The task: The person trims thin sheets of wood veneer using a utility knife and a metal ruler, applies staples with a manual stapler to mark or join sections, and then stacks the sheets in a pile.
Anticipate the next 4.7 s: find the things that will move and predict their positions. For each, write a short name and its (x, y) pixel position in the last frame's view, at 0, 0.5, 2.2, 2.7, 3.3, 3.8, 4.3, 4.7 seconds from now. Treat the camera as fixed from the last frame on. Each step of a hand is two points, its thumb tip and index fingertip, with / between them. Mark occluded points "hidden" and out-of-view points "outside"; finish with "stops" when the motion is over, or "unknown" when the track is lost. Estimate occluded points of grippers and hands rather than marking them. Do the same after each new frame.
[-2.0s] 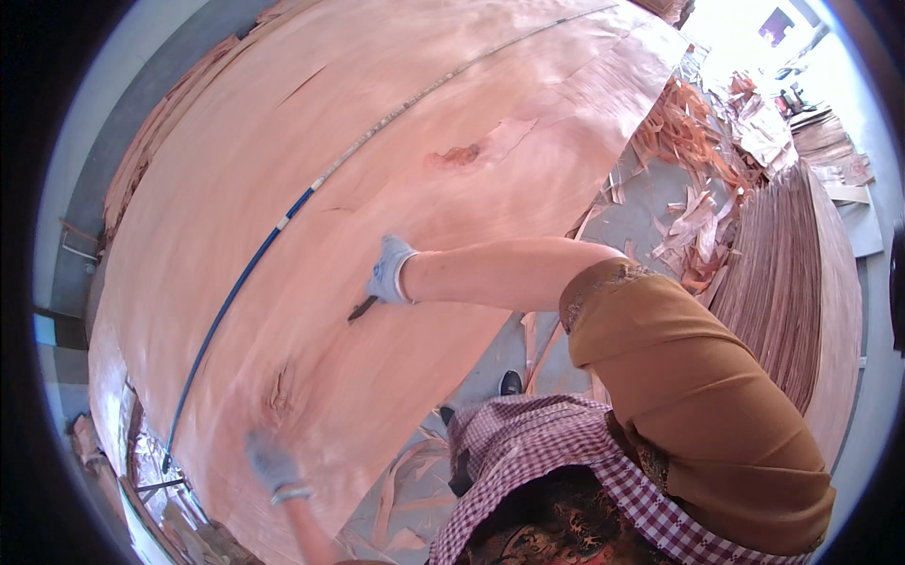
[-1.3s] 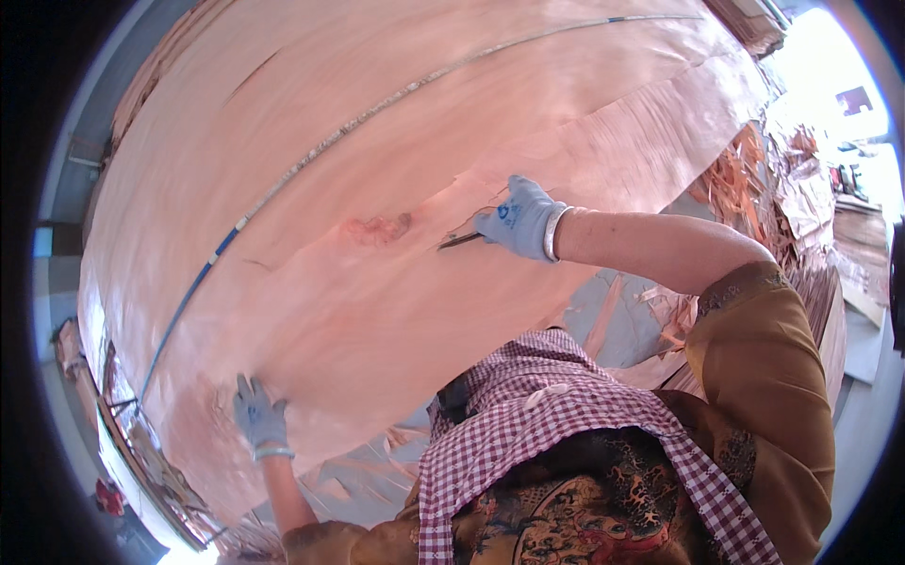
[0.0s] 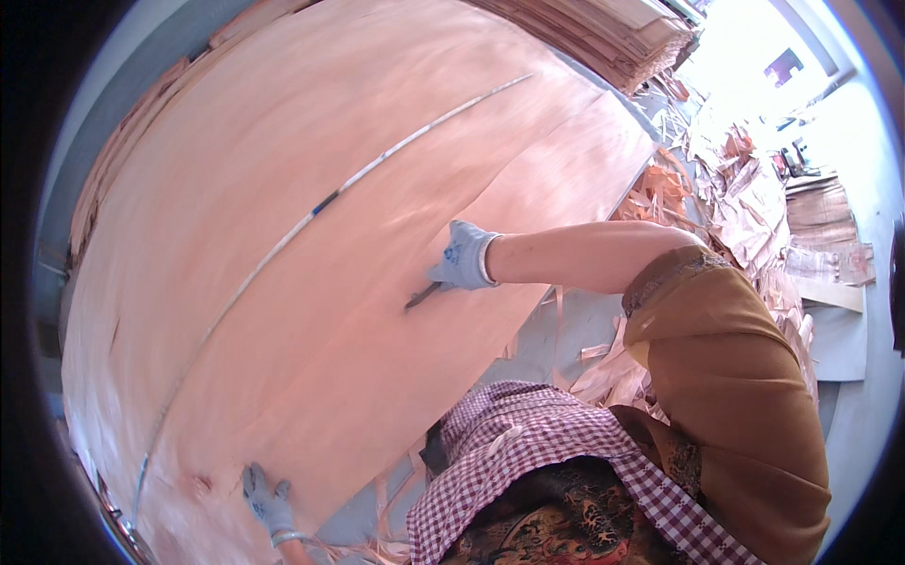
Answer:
black utility knife: (423, 295) (468, 243) (598, 93) (538, 34) (580, 68) (514, 29) (455, 27) outside
narrow tapered veneer strip: hidden hidden (530, 141) (474, 114) (501, 79) stops
left hand: (282, 491)/(254, 470) (430, 347)/(380, 326) (557, 202)/(533, 194) (562, 185)/(540, 180) (571, 225)/(552, 223) (594, 201)/(580, 196) (557, 39)/(548, 34) outside
right hand: (449, 289)/(445, 285) (496, 230)/(488, 232) (607, 94)/(600, 91) (547, 39)/(545, 38) (590, 73)/(590, 75) (522, 38)/(519, 43) (462, 33)/(457, 35) outside

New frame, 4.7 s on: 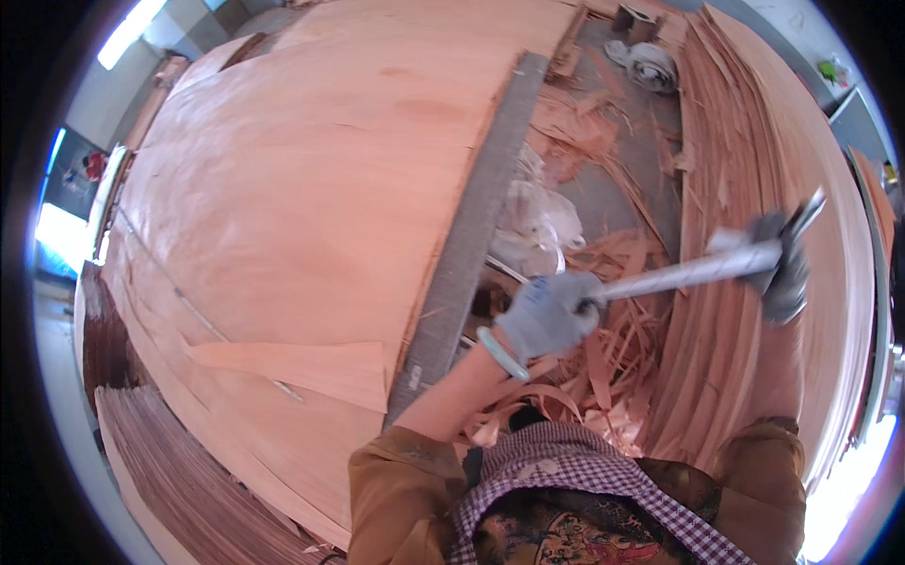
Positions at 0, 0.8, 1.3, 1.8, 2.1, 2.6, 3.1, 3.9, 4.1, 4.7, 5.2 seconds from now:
black utility knife: (803, 218) (543, 302) (534, 305) (540, 283) (548, 280) (414, 493) (337, 492) (336, 498) (334, 495) (336, 476) (335, 473)
white tape strip: (679, 275) (558, 334) (508, 332) (471, 408) (429, 551) outside outside outside (411, 547) outside outside
left hand: (593, 311)/(590, 297) (538, 343)/(536, 340) (476, 313)/(464, 306) (442, 507)/(442, 502) outside outside outside outside outside outside outside
right hand: (775, 239)/(761, 254) (548, 310)/(546, 300) (542, 314)/(532, 303) (547, 291)/(535, 280) (557, 281)/(542, 268) (423, 498)/(406, 489) (343, 491)/(329, 491) (343, 493)/(327, 496) (342, 491)/(327, 494) (342, 474)/(330, 477) (342, 472)/(333, 475)

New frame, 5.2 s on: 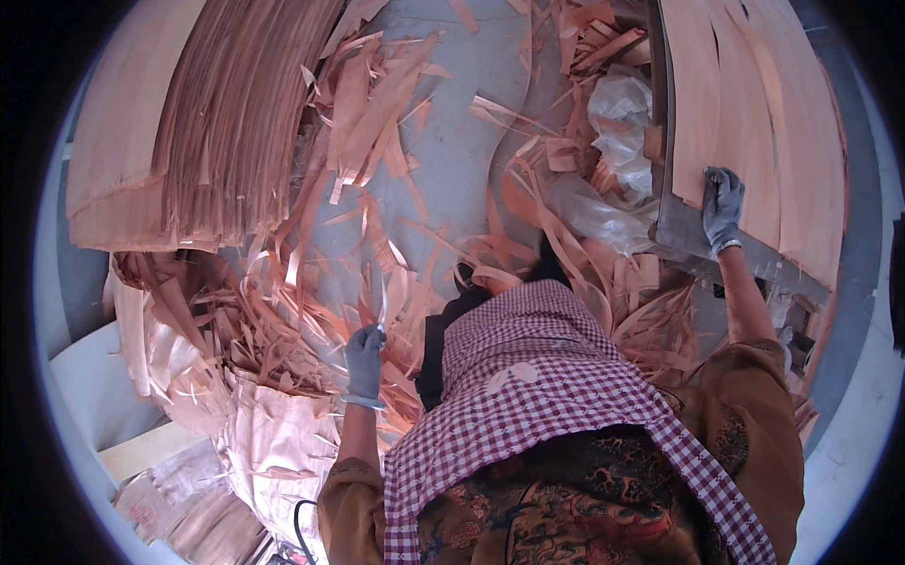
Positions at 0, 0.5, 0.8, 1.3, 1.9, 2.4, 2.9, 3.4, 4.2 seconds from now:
black utility knife: (713, 178) (714, 180) (719, 177) (636, 162) (495, 156) (304, 319) hidden hidden (263, 393)
white tape strip: (383, 302) (405, 351) (387, 361) (427, 383) (462, 397) (506, 405) (426, 382) (362, 356) (443, 255)
left hand: (375, 332)/(378, 328) (376, 386)/(380, 389) (379, 371)/(381, 369) (431, 438)/(429, 440) (478, 423)/(483, 420) (522, 416)/(524, 417) (432, 365)/(437, 356) (375, 352)/(375, 342) (454, 253)/(447, 246)
right hand: (713, 185)/(710, 174) (714, 185)/(712, 175) (718, 179)/(718, 170) (719, 173)/(721, 164) (502, 157)/(485, 155) (307, 320)/(307, 320) (218, 306)/(227, 309) (204, 316)/(214, 321) (261, 391)/(268, 391)

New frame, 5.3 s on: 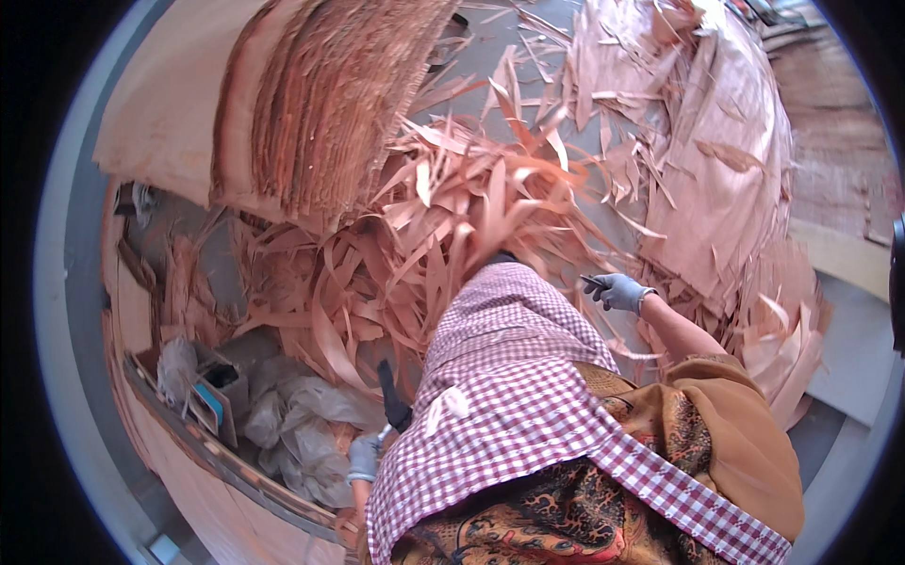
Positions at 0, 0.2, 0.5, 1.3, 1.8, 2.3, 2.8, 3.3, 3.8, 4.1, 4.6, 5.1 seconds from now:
black utility knife: (595, 282) (601, 317) (614, 305) (686, 191) (585, 211) (496, 171) (399, 138) (317, 207) (358, 309) (425, 434) (425, 553) outside
white tape strip: (385, 431) (352, 371) (361, 354) (456, 319) (439, 389) (468, 400) (501, 410) (590, 351) (588, 387) (585, 440) (446, 561) outside
left hand: (381, 441)/(377, 443) (335, 376)/(339, 374) (354, 393)/(357, 386) (474, 357)/(475, 358) (464, 433)/(467, 435) (455, 439)/(459, 437) (537, 442)/(540, 441) (610, 362)/(611, 359) (622, 403)/(626, 397) (605, 456)/(605, 453) outside outside
right hand: (602, 299)/(586, 293) (605, 332)/(593, 326) (614, 322)/(603, 313) (695, 209)/(678, 202) (603, 228)/(583, 228) (585, 197)/(571, 202) (416, 138)/(413, 147) (329, 197)/(333, 210) (369, 303)/(373, 307) (424, 429)/(431, 432) (438, 559)/(443, 553) outside

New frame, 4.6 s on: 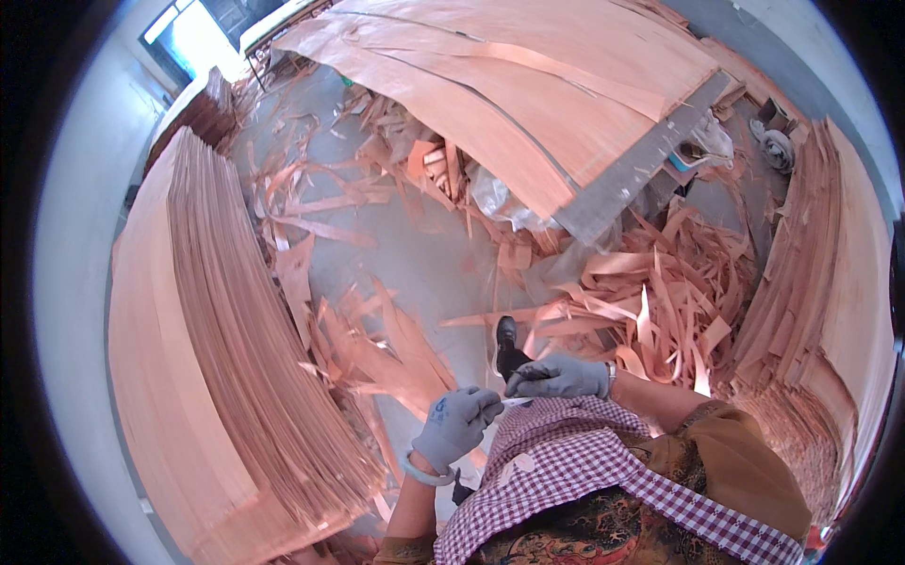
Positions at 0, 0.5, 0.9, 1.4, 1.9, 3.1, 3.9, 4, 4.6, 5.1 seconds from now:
black utility knife: (532, 374) (487, 222) (480, 171) (467, 168) (474, 145) (499, 117) (500, 118) (495, 120) (461, 126) (585, 214)
white tape strip: (515, 401) (446, 233) (440, 155) (449, 160) (461, 133) (482, 112) (483, 116) (482, 117) (463, 121) (579, 197)
long wide veneer piece: (452, 113) (452, 113) (452, 113) (437, 115) (436, 111) (432, 119) (442, 130) stops
left hand: (495, 410)/(496, 406) (420, 226)/(420, 224) (417, 134)/(421, 132) (423, 127)/(438, 108) (429, 125)/(442, 105) (464, 108)/(476, 97) (472, 109)/(482, 102) (472, 109)/(482, 102) (462, 117)/(483, 108) (524, 154)/(543, 153)
right hand: (524, 394)/(509, 390) (477, 237)/(469, 242) (464, 177)/(467, 181) (446, 168)/(448, 171) (456, 144)/(458, 149) (481, 120)/(484, 123) (482, 121)/(486, 125) (481, 122)/(486, 127) (452, 131)/(453, 135) (566, 206)/(567, 212)

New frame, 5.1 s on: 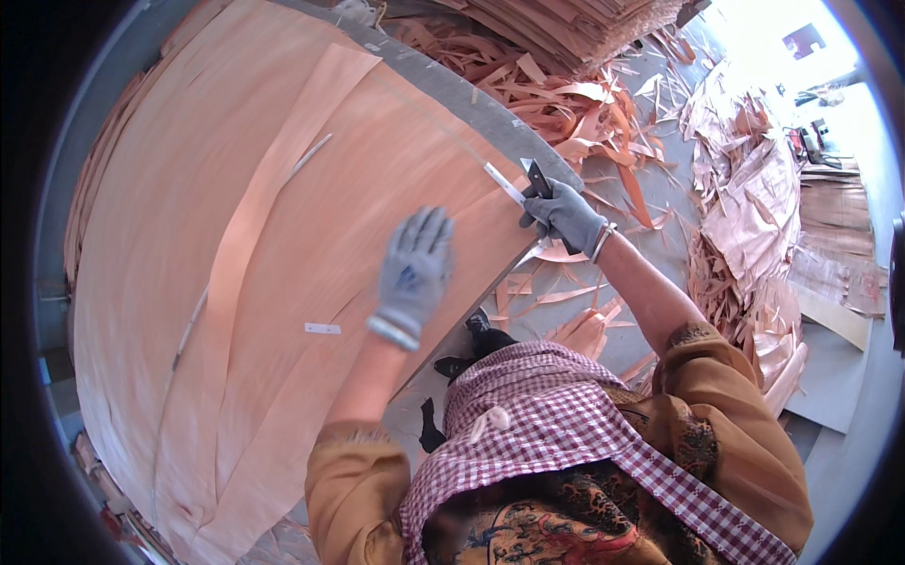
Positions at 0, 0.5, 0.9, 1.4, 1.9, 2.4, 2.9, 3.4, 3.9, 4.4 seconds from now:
black utility knife: (539, 181) (562, 221) (540, 228) (431, 311) (281, 444) (255, 411) (266, 424) (249, 482) (241, 499) (218, 484)
white tape strip: (506, 185) (528, 217) (527, 225) (398, 324) (278, 454) (263, 429) (280, 439) (259, 492) (243, 504) (223, 492)
narrow tapered veneer strip: (245, 226) (245, 226) (245, 226) (245, 226) (245, 226) (245, 226) (245, 226) (245, 226) (161, 345) (147, 431)
left hand: (447, 255)/(446, 225) (520, 237)/(529, 205) (533, 230)/(534, 207) (338, 445)/(318, 424) (288, 474)/(261, 465) (282, 470)/(257, 459) (279, 442)/(257, 424) (206, 476)/(187, 470) (141, 482)/(133, 478) (250, 512)/(231, 499)
right hand: (526, 203)/(526, 202) (550, 238)/(553, 241) (532, 253)/(534, 257) (427, 331)/(414, 324) (283, 457)/(285, 446) (263, 431)/(265, 423) (279, 444)/(282, 436) (257, 495)/(261, 488) (246, 509)/(247, 502) (226, 496)/(226, 490)

